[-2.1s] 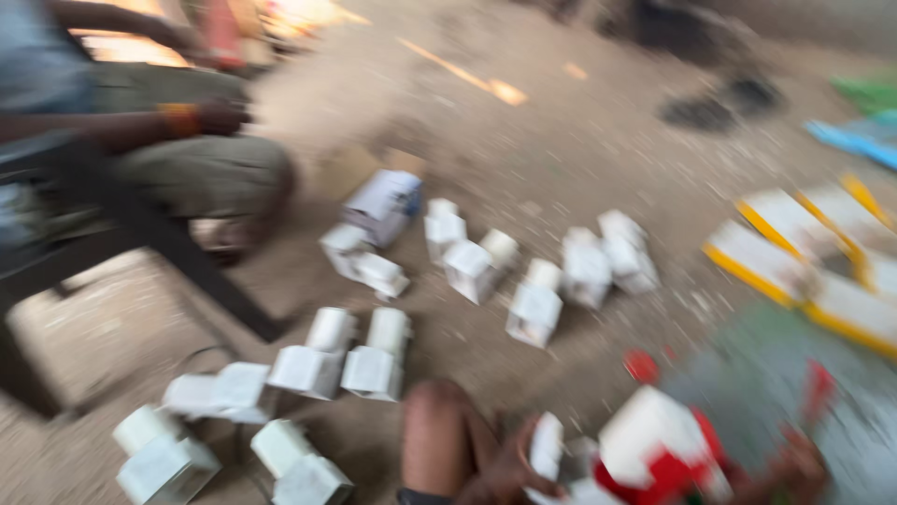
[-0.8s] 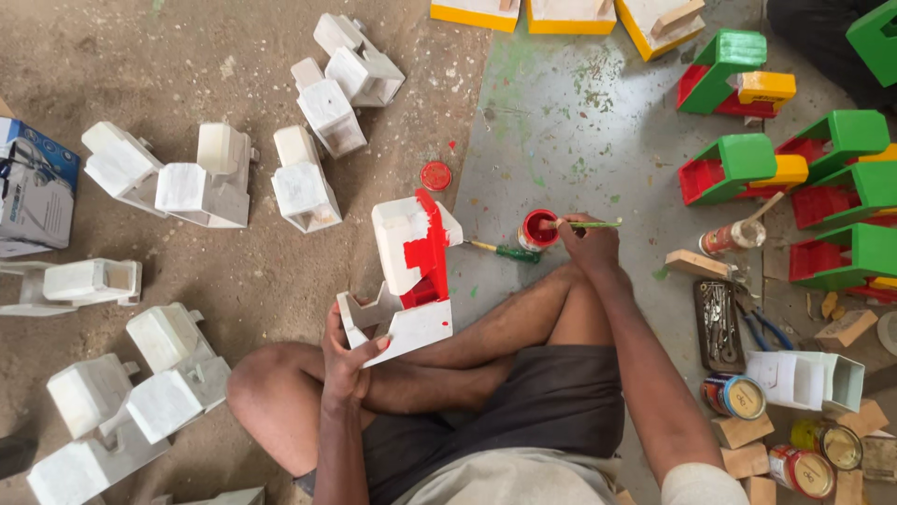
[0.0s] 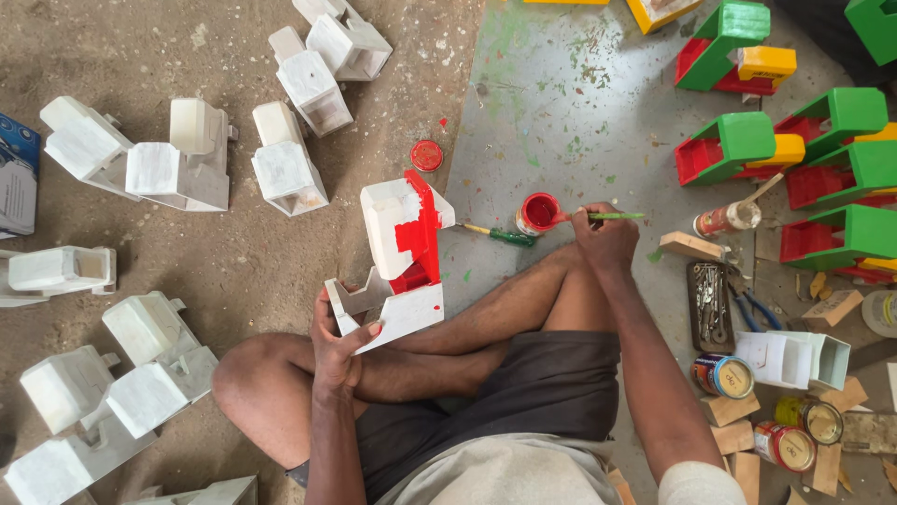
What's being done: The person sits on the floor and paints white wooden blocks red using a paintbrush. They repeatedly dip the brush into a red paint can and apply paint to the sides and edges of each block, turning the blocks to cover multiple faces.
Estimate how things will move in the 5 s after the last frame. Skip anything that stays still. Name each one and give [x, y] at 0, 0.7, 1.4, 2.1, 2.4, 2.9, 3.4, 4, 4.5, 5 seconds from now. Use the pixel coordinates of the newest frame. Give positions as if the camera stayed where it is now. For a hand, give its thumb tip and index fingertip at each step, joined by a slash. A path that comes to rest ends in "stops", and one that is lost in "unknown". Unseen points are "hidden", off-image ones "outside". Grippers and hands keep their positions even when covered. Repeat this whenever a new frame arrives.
green-handled paintbrush with red tip: [600, 216] [615, 225] [548, 301] [505, 297] [496, 302] [498, 305] [498, 300] [507, 308] [491, 298] [488, 301]
right hand: [576, 201]/[581, 201] [591, 208]/[596, 206] [542, 300]/[544, 288] [489, 285]/[493, 275] [480, 292]/[483, 280] [484, 296]/[486, 285] [483, 290]/[485, 278] [492, 299]/[496, 287] [478, 282]/[481, 271] [472, 280]/[475, 271]

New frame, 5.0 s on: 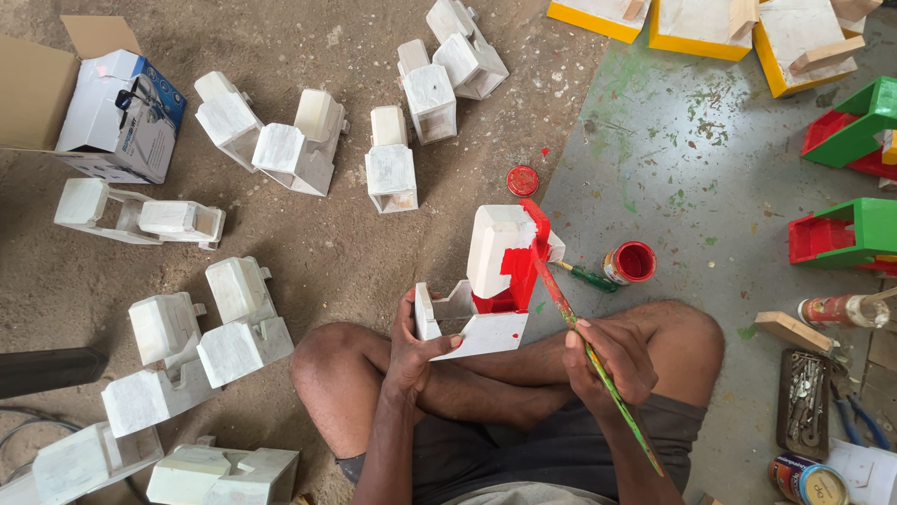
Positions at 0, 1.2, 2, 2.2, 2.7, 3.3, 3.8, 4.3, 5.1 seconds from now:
green-handled paintbrush with red tip: [591, 356] [584, 356] [572, 355] [570, 357] [577, 360] [595, 383] [602, 395] [594, 384] [593, 384]
right hand: [576, 330]/[584, 322] [568, 330]/[574, 322] [554, 332]/[561, 324] [550, 334]/[558, 326] [562, 338]/[569, 331] [576, 352]/[582, 343] [581, 366]/[586, 357] [574, 362]/[581, 353] [574, 362]/[582, 354]

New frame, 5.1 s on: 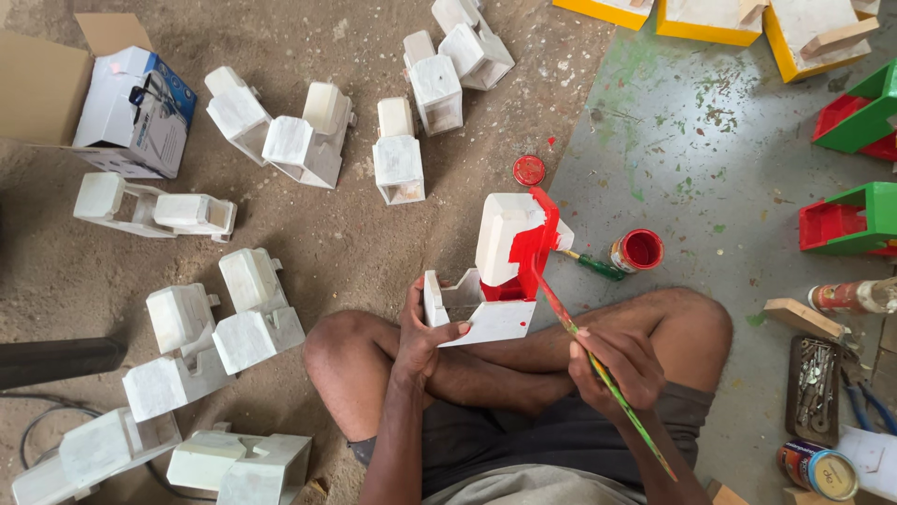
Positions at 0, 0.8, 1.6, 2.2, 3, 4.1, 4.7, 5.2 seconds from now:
green-handled paintbrush with red tip: [596, 363] [587, 361] [594, 374] [628, 330] [624, 329] [628, 323] [616, 349] [599, 351]
right hand: [577, 343]/[584, 334] [569, 338]/[574, 329] [574, 347]/[581, 339] [621, 320]/[621, 308] [610, 321]/[611, 309] [616, 315]/[620, 302] [601, 331]/[610, 322] [584, 328]/[593, 320]

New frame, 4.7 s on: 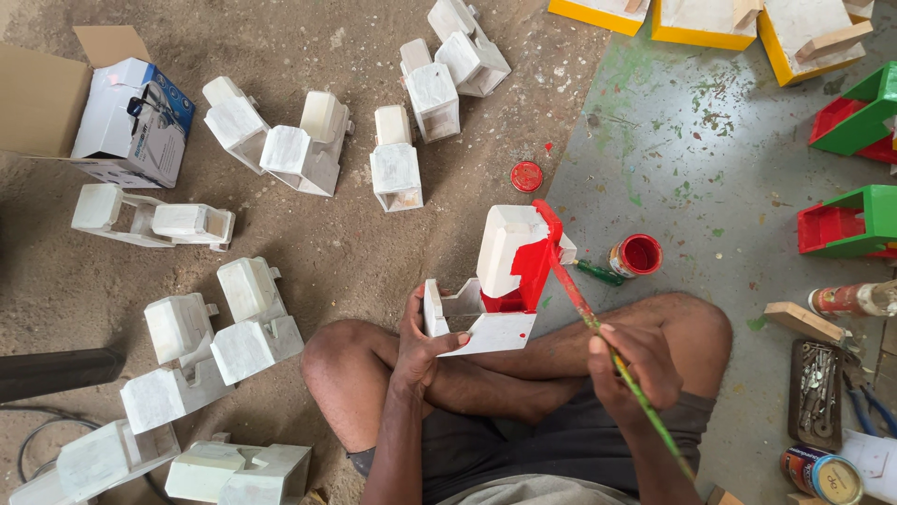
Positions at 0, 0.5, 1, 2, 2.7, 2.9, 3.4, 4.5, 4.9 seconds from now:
green-handled paintbrush with red tip: [614, 356] [598, 358] [598, 357] [591, 360] [580, 363] [583, 364] [590, 365] [586, 361] [593, 372]
right hand: [599, 339]/[607, 329] [582, 335]/[591, 327] [583, 333]/[591, 325] [575, 335]/[582, 325] [562, 340]/[569, 329] unknown

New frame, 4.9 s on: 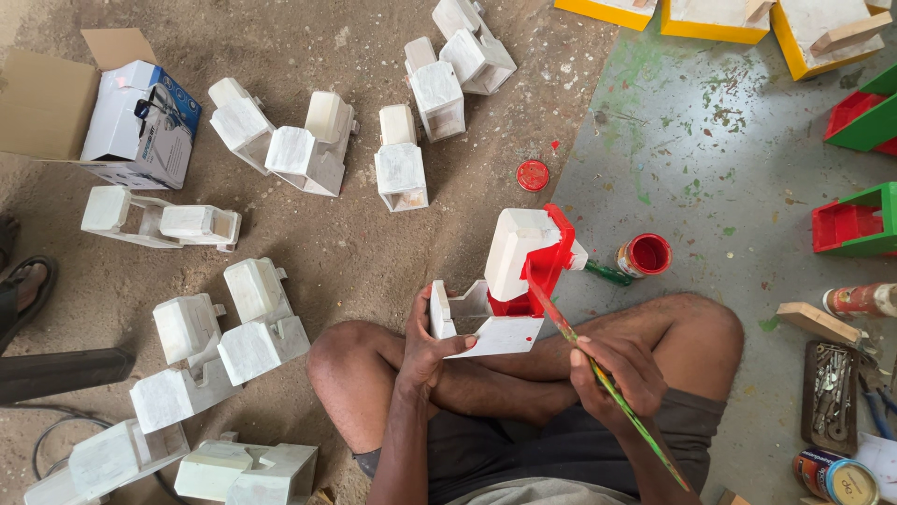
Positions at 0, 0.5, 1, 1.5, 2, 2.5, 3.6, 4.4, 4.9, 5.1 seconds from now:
green-handled paintbrush with red tip: [601, 377] [616, 389] [620, 401] [629, 398] [638, 403] [651, 354] [650, 350] [663, 365] [685, 386] [688, 420]
left hand: [473, 344]/[446, 285] [473, 345]/[447, 286] [472, 346]/[447, 287] [474, 346]/[447, 285] [472, 347]/[447, 288] [468, 347]/[445, 289] [468, 347]/[446, 288] [468, 352]/[444, 289] [470, 364]/[433, 293] [471, 384]/[414, 310]
right hand: [580, 349]/[586, 340] [593, 360]/[599, 351] [596, 370]/[603, 362] [605, 370]/[612, 362] [604, 369]/[608, 361] [641, 347]/[636, 335] [654, 347]/[646, 337] [654, 354]/[645, 348] [687, 375]/[673, 371] [690, 415]/[677, 405]

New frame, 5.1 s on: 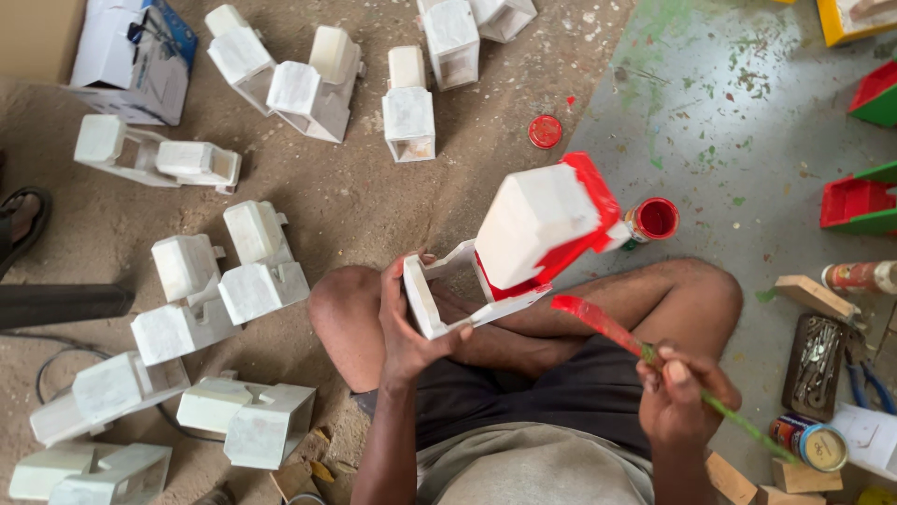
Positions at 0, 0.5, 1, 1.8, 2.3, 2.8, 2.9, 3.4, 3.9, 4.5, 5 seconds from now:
white and red wooden toy truck body: [514, 247] [547, 284] [556, 303] [578, 309] [602, 294] [606, 276] [611, 271] [620, 262] [623, 260] [634, 276] [643, 277]
green-handled paintbrush with red tip: [677, 375] [681, 405] [701, 422] [730, 422] [722, 429] [720, 425] [723, 428] [712, 409] [711, 412] [723, 407] [711, 404]
left hand: [469, 330]/[416, 255] [478, 370]/[400, 289] [484, 389]/[403, 308] [501, 394]/[421, 315] [514, 382]/[432, 298] [513, 372]/[428, 285] [516, 369]/[431, 281] [526, 359]/[436, 271] [527, 356]/[442, 267] [536, 358]/[450, 287] [536, 362]/[457, 294]
right hand: [680, 370]/[668, 361] [686, 400]/[675, 385] [700, 417]/[692, 400] [732, 412]/[718, 397] [730, 430]/[721, 403] [734, 432]/[726, 406] [737, 435]/[729, 409] [725, 419]/[718, 393] [726, 425]/[721, 401] [750, 422]/[741, 399] [735, 421]/[724, 394]

